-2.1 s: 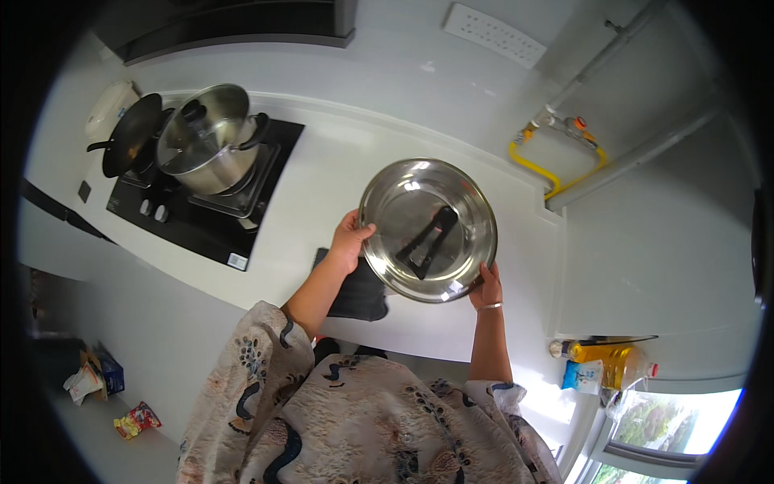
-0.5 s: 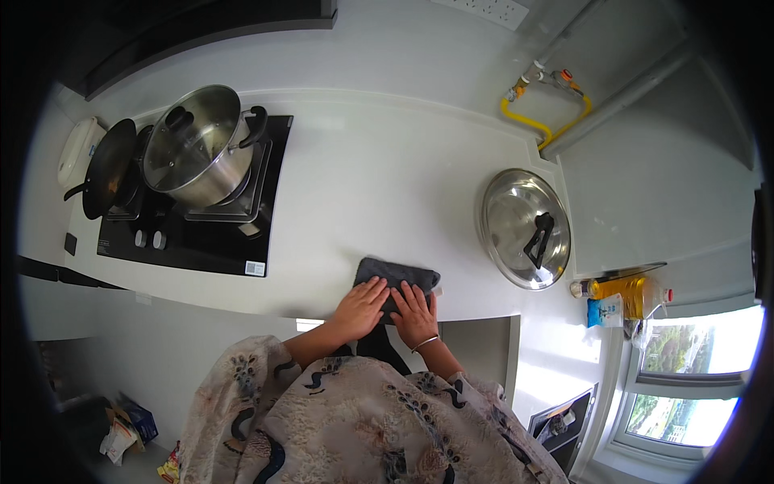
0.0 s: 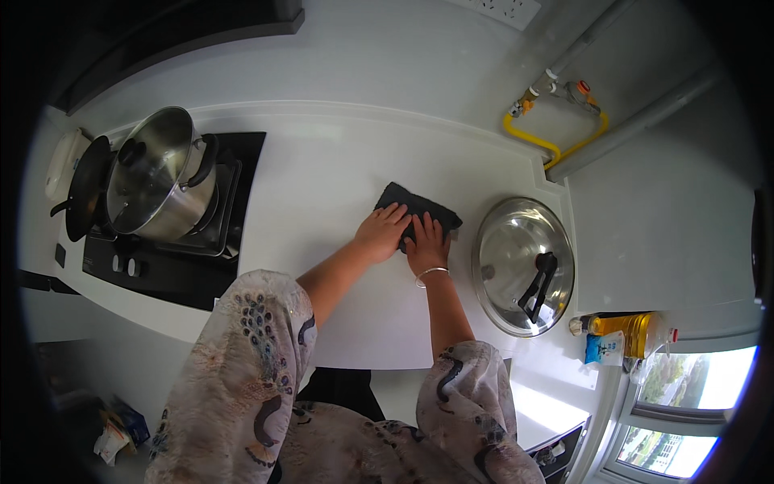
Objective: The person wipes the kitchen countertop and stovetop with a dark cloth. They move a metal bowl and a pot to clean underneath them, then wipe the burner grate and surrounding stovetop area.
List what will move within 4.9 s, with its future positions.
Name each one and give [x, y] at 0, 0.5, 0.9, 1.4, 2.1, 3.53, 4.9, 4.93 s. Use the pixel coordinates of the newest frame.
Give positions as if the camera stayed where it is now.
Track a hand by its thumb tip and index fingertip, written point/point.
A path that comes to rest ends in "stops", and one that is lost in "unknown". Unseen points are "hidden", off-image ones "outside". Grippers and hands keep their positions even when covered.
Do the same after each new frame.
dark gray cloth: [416, 219] [433, 192] [457, 150] [332, 128] [289, 122] [330, 357] [301, 323] [298, 328]
left hand: [396, 237]/[406, 215] [409, 209]/[418, 190] [442, 167]/[445, 149] [327, 156]/[317, 137] [277, 137]/[266, 125] [323, 367]/[312, 338] [299, 335]/[288, 305] [296, 339]/[285, 309]
right hand: [410, 242]/[418, 218] [415, 216]/[434, 196] [452, 174]/[457, 154] [332, 153]/[337, 130] [286, 141]/[281, 128] [332, 366]/[337, 339] [309, 331]/[316, 299] [307, 334]/[314, 301]

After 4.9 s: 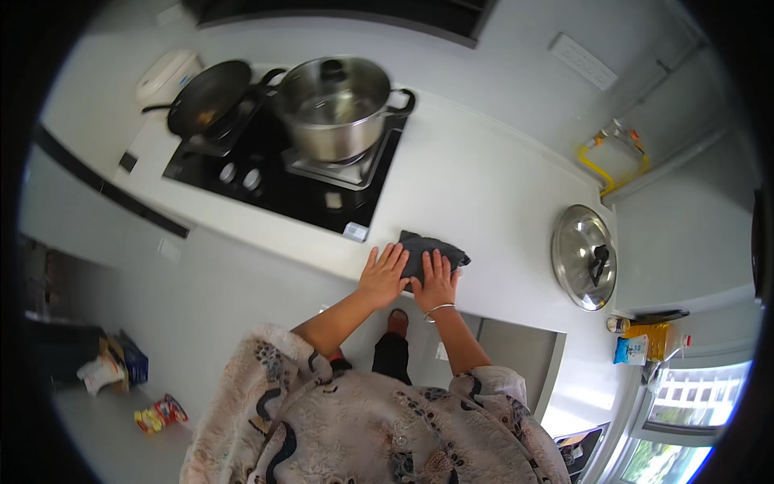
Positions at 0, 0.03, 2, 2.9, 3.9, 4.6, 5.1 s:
dark gray cloth: [429, 259] [427, 262] [315, 198] [379, 222] [386, 210] [319, 209] [293, 211]
left hand: [406, 280]/[405, 251] [403, 283]/[402, 254] [299, 216]/[302, 193] [366, 241]/[369, 218] [360, 243]/[359, 216] [294, 246]/[292, 222] [270, 230]/[271, 209]
right hand: [414, 280]/[428, 252] [411, 282]/[426, 254] [306, 221]/[308, 197] [374, 249]/[377, 222] [375, 229]/[382, 202] unknown

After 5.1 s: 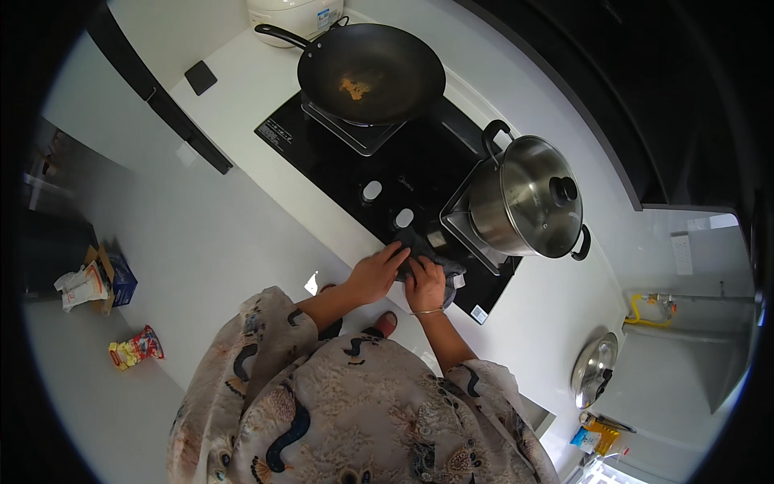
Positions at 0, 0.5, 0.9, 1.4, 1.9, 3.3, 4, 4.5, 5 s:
dark gray cloth: [426, 264] [402, 252] [379, 236] [388, 235] [356, 243] [312, 139] [342, 184] [357, 226] [352, 233]
left hand: [395, 275]/[405, 254] [373, 244]/[383, 237] [365, 247]/[373, 228] [379, 240]/[386, 222] [332, 265]/[338, 243] [290, 158]/[301, 136] [313, 207]/[331, 183] [316, 237]/[340, 220] [319, 230]/[337, 213]
right hand: [409, 276]/[411, 259] [387, 277]/[392, 254] [363, 275]/[378, 247] [369, 273]/[385, 244] [347, 278]/[367, 255] [290, 165]/[310, 146] [326, 207]/[345, 191] [362, 252]/[369, 240] [334, 262]/[355, 241]

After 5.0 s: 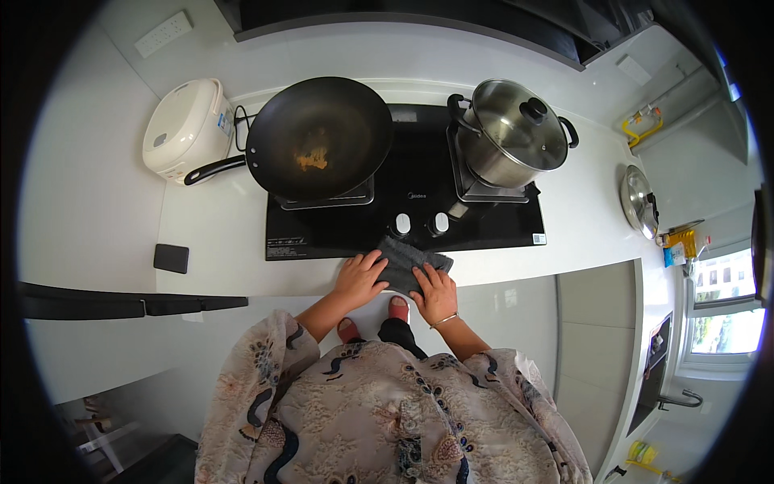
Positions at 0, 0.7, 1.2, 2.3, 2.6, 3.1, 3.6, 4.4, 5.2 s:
dark gray cloth: [409, 265] [401, 272] [410, 270] [406, 185] [404, 191] [400, 201] [406, 204] [419, 227] [402, 264]
left hand: [384, 284]/[385, 261] [373, 283]/[379, 260] [376, 283]/[378, 273] [403, 200]/[404, 184] [402, 205]/[397, 195] [380, 219]/[387, 202] [383, 209]/[391, 192] [376, 216]/[384, 202] [388, 262]/[394, 248]
right hand: [414, 295]/[417, 268] [429, 295]/[432, 282] [437, 279]/[443, 272] [428, 191]/[424, 185] [419, 203]/[416, 197] [423, 215]/[420, 203] [414, 240]/[423, 215] [429, 272]/[424, 258] [402, 291]/[393, 267]

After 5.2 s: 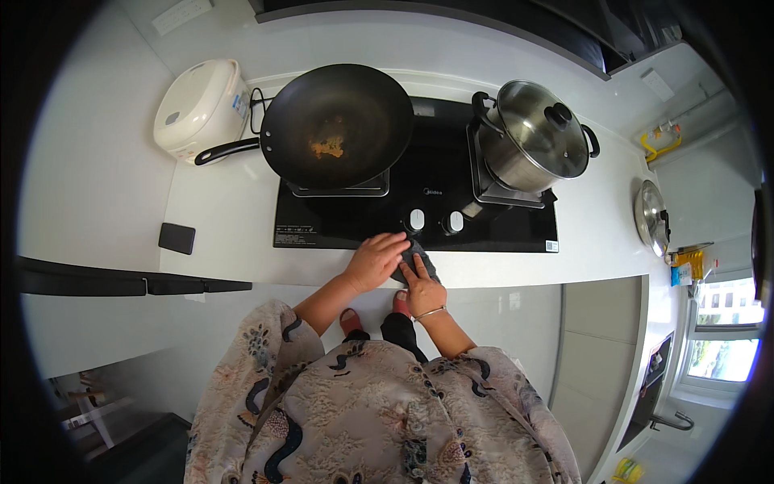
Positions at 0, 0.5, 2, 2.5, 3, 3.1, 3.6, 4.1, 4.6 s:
dark gray cloth: [412, 260] [403, 263] [399, 222] [399, 214] [394, 245] [399, 250] [422, 262] [398, 260] [425, 258]
left hand: [398, 258]/[405, 244] [380, 271]/[384, 258] [408, 202]/[415, 198] [405, 207]/[419, 208] [399, 241]/[400, 224] [405, 249]/[402, 230] [430, 259]/[432, 238] [390, 271]/[387, 249] [416, 276]/[419, 252]
right hand: [410, 287]/[403, 263] [416, 298]/[412, 272] [462, 289]/[474, 269] [460, 286]/[469, 266] [447, 297]/[449, 280] [443, 295]/[444, 279] [437, 294]/[441, 277] [422, 284]/[417, 271] [442, 264]/[440, 245]

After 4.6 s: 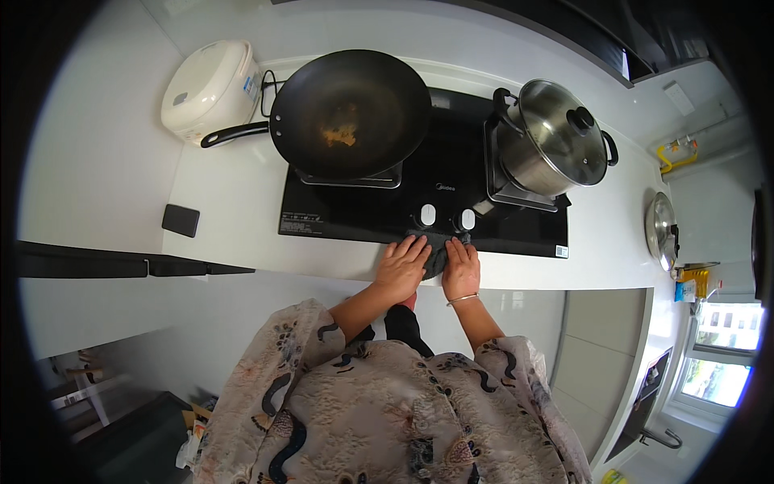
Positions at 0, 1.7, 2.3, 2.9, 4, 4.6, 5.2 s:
dark gray cloth: [433, 254] [411, 257] [419, 266] [466, 255] [457, 181] [454, 156] [446, 161]
left hand: [422, 272]/[427, 248] [389, 288]/[392, 260] [393, 295]/[400, 271] [389, 277]/[393, 254] [357, 237]/[351, 216] [365, 237]/[360, 216] [432, 177]/[434, 160]
right hand: [450, 262]/[449, 243] [431, 276]/[434, 254] [454, 276]/[451, 262] [474, 247]/[485, 222] [469, 195]/[467, 179] [446, 177]/[442, 160] [446, 185]/[450, 164]

